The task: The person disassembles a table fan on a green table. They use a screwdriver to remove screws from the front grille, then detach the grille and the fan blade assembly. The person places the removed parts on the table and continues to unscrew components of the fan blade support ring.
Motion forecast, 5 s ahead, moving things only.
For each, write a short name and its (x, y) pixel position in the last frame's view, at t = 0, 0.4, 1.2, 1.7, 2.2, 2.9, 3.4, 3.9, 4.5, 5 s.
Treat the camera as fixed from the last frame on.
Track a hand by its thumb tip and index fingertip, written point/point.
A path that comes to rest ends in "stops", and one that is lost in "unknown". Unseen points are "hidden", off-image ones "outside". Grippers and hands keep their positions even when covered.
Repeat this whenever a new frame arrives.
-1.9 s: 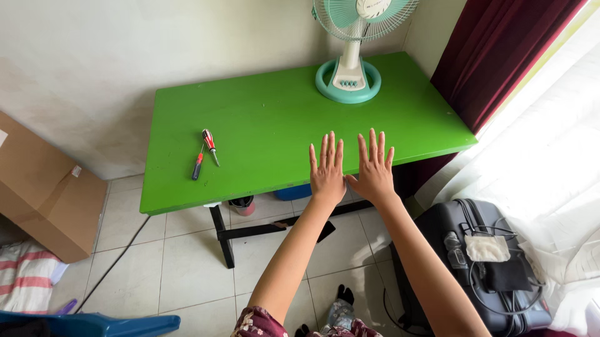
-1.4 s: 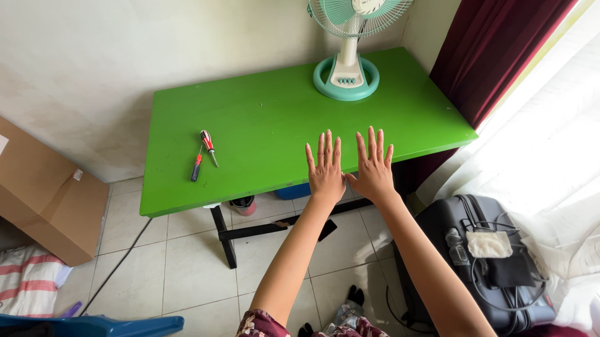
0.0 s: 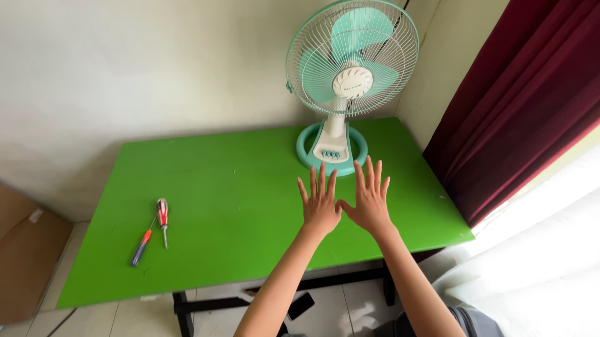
teal and white table fan: (345, 93) (345, 93) (345, 93) (327, 93) (327, 89) (315, 107) (315, 109) (310, 97) (300, 100) (293, 102)
left hand: (340, 204)/(333, 170) (324, 162)/(320, 128) (289, 96)/(263, 84) (264, 91)/(250, 84) (268, 90)/(251, 87) (250, 107)/(237, 105) (244, 122)/(238, 115) (257, 141)/(251, 132) (272, 151)/(269, 141) (261, 151)/(261, 143)
right hand: (340, 204)/(358, 162) (325, 159)/(347, 122) (338, 100)/(379, 72) (374, 74)/(402, 58) (380, 68)/(404, 60) (375, 83)/(385, 76) (368, 93)/(384, 87) (303, 112)/(332, 89) (303, 122)/(330, 106) (273, 160)/(269, 154)

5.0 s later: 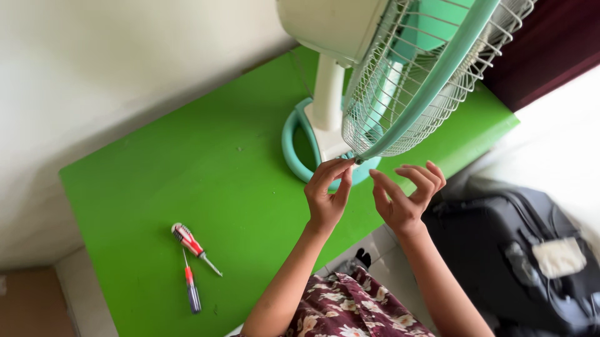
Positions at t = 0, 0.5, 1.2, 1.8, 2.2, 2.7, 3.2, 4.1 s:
teal and white table fan: (370, 66) (375, 56) (370, 57) (338, 52) (317, 58) (318, 49) (324, 52) (287, 72)
left hand: (350, 169)/(350, 159) (316, 117)/(305, 99) (284, 23)/(275, 12) (266, 81)/(224, 87) (256, 113)/(210, 121) (228, 91)/(191, 98) (417, 140)/(349, 89) (407, 152)/(342, 127)
right hand: (376, 177)/(373, 174) (366, 172)/(439, 157) (362, 157)/(454, 134) (403, 123)/(485, 42) (392, 124)/(456, 46) (373, 152)/(443, 94) (384, 138)/(448, 83) (381, 155)/(425, 117)

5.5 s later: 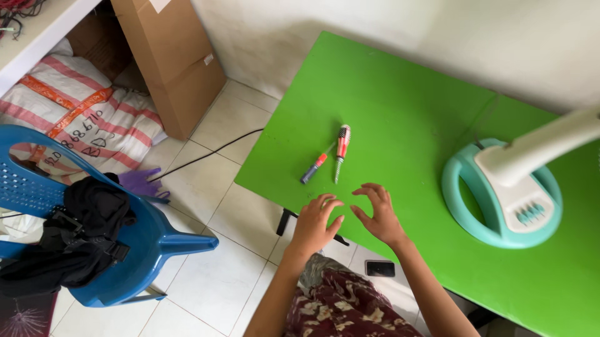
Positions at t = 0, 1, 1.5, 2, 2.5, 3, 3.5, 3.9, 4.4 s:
teal and white table fan: (525, 159) (525, 159) (525, 159) (525, 159) (525, 159) (525, 159) (525, 159) (525, 159) outside
screwdriver with translucent purple handle and red collar: (319, 163) (345, 172) (345, 177) (372, 222) (393, 281) (502, 314) outside outside outside
left hand: (342, 219)/(339, 204) (332, 183)/(334, 180) (340, 188)/(340, 187) (365, 229)/(372, 227) (390, 287)/(398, 287) (500, 309)/(505, 310) (596, 258)/outside outside outside
right hand: (353, 209)/(356, 193) (334, 184)/(342, 186) (332, 191)/(340, 192) (351, 234)/(363, 233) (376, 302)/(386, 298) outside outside outside outside

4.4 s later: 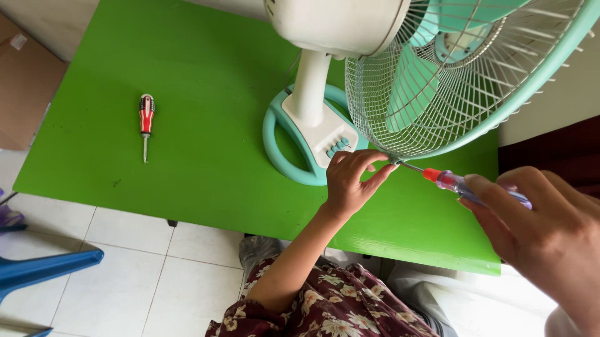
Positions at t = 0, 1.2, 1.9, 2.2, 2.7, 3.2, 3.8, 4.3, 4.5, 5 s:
teal and white table fan: (375, 51) (382, 57) (383, 55) (381, 51) (409, 47) (409, 47) (392, 45) (387, 46) stops
screwdriver with translucent purple handle and red collar: (450, 181) (449, 175) (450, 181) (453, 171) (452, 174) (419, 191) (477, 210) (489, 188) (455, 209) (420, 203)
left hand: (393, 166)/(383, 158) (397, 171)/(387, 163) (403, 170)/(394, 162) (404, 168)/(395, 159) (443, 184)/(445, 169) (459, 191)/(424, 183) (518, 237)/(477, 203) (503, 193)/(496, 176) (478, 210)/(483, 185) (453, 199)/(435, 184)
right hand: (462, 199)/(470, 180) (455, 197)/(471, 163) (463, 196)/(471, 174) (477, 199)/(459, 169) (458, 212)/(462, 193) (448, 155)/(476, 131) (389, 172)/(404, 164) (392, 170)/(405, 164) (386, 172)/(400, 166) (385, 175)/(398, 164)

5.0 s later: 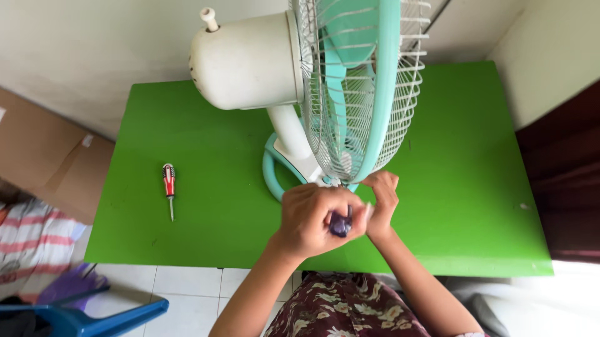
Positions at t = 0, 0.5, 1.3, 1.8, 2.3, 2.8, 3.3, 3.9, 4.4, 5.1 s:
teal and white table fan: (309, 86) (303, 91) (305, 91) (309, 92) (311, 88) (313, 92) (320, 90) (306, 87) (316, 88) (323, 93)
screwdriver with translucent purple handle and red collar: (341, 220) (344, 226) (370, 230) (363, 235) (342, 215) (361, 212) (366, 201) (377, 203) (365, 206) (364, 196)
left hand: (374, 212)/(350, 202) (364, 261)/(345, 234) (396, 270)/(371, 246) (399, 284)/(370, 242) (377, 217)/(354, 199) (372, 222)/(376, 197) (400, 230)/(366, 192) (373, 225)/(357, 191) (334, 173)/(345, 174) (331, 172)/(343, 176)
right hand: (350, 192)/(358, 181) (342, 192)/(355, 185) (343, 190)/(357, 184) (345, 189)/(358, 185) (344, 189)/(356, 184) (348, 191)/(358, 182) (357, 205)/(373, 188) (373, 212)/(393, 205) (371, 228)/(386, 206) (377, 215)/(377, 204)

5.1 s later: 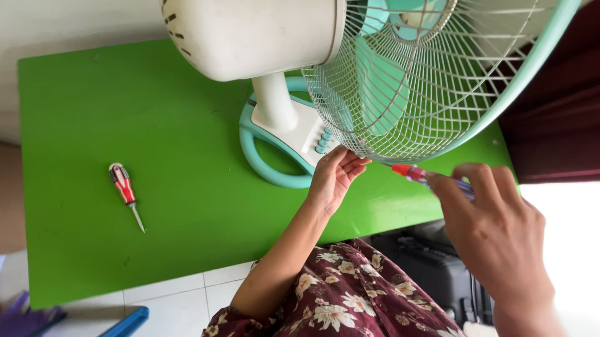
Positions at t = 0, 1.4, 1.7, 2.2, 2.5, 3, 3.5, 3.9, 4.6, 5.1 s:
teal and white table fan: (333, 58) (339, 52) (338, 49) (332, 56) (334, 57) (333, 56) (325, 52) (331, 53) (344, 58) (356, 57)
screwdriver with translucent purple handle and red collar: (420, 175) (432, 175) (438, 174) (441, 177) (450, 183) (445, 180) (434, 178) (441, 174) (437, 184) (448, 186)
left hand: (345, 147)/(357, 149) (356, 150)/(367, 149) (357, 152)/(365, 150) (355, 155)/(365, 154) (354, 158)/(363, 156) (352, 160)/(360, 157) (350, 156)/(359, 153) (353, 155)/(361, 154) (360, 156)/(367, 156) (366, 157)/(374, 158)
right hand: (440, 193)/(438, 181) (443, 190)/(456, 182) (442, 192)/(477, 187) (448, 191)/(476, 184) (458, 200)/(458, 175) (452, 195)/(448, 173) (458, 191)/(465, 176) (460, 181)/(453, 165) (451, 205)/(469, 190) (468, 212)/(482, 198)

